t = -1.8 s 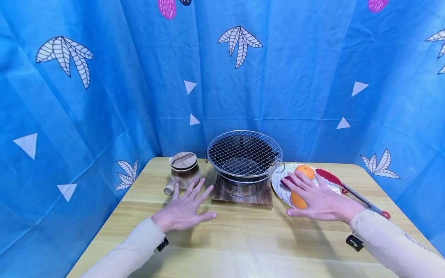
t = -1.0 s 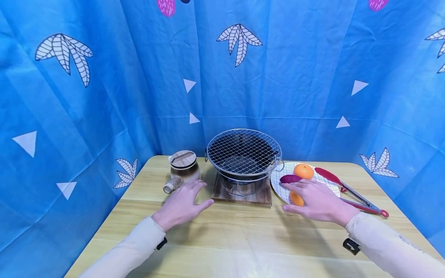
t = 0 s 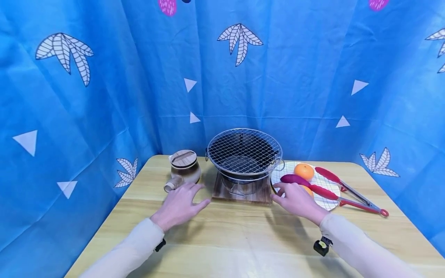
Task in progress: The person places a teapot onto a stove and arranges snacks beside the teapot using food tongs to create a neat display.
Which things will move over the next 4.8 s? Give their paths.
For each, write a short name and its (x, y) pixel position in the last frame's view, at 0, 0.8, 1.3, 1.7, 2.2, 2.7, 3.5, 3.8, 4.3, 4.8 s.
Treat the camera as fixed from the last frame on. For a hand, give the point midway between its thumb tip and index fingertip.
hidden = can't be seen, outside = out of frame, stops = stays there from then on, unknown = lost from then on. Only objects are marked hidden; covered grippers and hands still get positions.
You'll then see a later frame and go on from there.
left hand: (203, 194) (200, 197) (201, 198) (201, 198) (199, 198) (191, 194) (178, 182) (172, 177) (168, 177) (172, 183)

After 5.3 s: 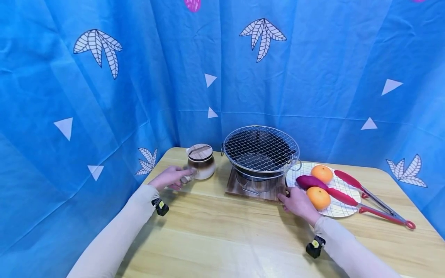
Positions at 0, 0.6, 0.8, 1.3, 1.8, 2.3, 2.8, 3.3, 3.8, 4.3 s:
brown and white ceramic teapot with wooden lid: (201, 162) (201, 162) (201, 162) (201, 162) (202, 162) (201, 161) (201, 162) (201, 162) (200, 161) (196, 154)
left hand: (187, 175) (190, 176) (190, 174) (189, 172) (190, 173) (190, 172) (190, 173) (190, 171) (188, 170) (183, 164)

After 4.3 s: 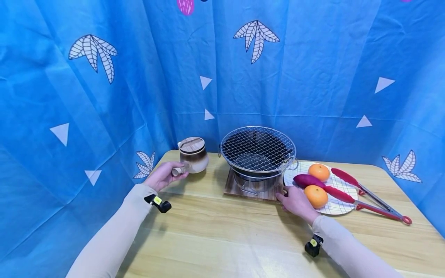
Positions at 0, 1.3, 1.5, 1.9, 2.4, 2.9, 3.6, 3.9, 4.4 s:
brown and white ceramic teapot with wooden lid: (193, 155) (197, 131) (200, 128) (206, 121) (219, 118) (233, 120) (246, 122) (248, 122) (252, 123)
left hand: (181, 166) (182, 139) (184, 136) (190, 129) (203, 126) (216, 125) (229, 127) (231, 126) (234, 127)

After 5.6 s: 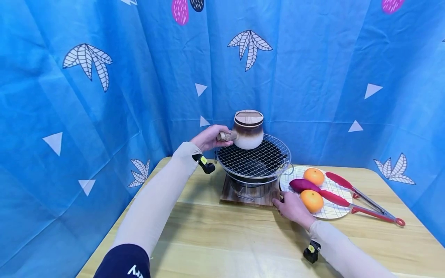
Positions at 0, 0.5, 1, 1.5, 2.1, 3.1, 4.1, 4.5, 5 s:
left hand: (227, 134) (227, 134) (229, 134) (222, 130) (206, 141) (206, 172) (219, 192) (221, 195) (222, 196)

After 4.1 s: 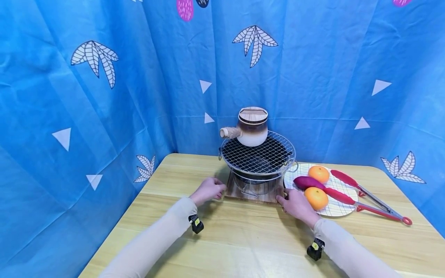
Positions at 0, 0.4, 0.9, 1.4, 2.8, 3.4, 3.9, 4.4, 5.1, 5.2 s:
right hand: (277, 193) (277, 194) (276, 194) (277, 196) (300, 193) (324, 182) (335, 182) (348, 186) (355, 194) (355, 196)

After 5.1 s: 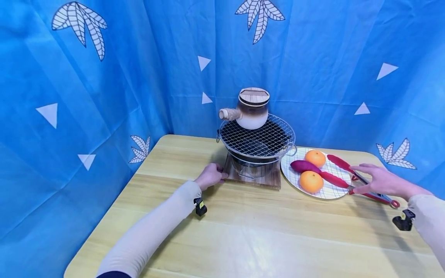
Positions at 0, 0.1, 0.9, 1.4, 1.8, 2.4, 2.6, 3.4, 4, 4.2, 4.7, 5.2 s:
red and steel food tongs: (355, 174) (355, 174) (355, 174) (356, 175) (357, 175) (358, 170) (358, 168) (361, 161) (361, 159) (359, 159) (354, 161) (351, 163)
right hand: (350, 180) (350, 182) (352, 189) (354, 190) (355, 190) (359, 179) (360, 176) (361, 174) (359, 170) (358, 170) (353, 170) (350, 170)

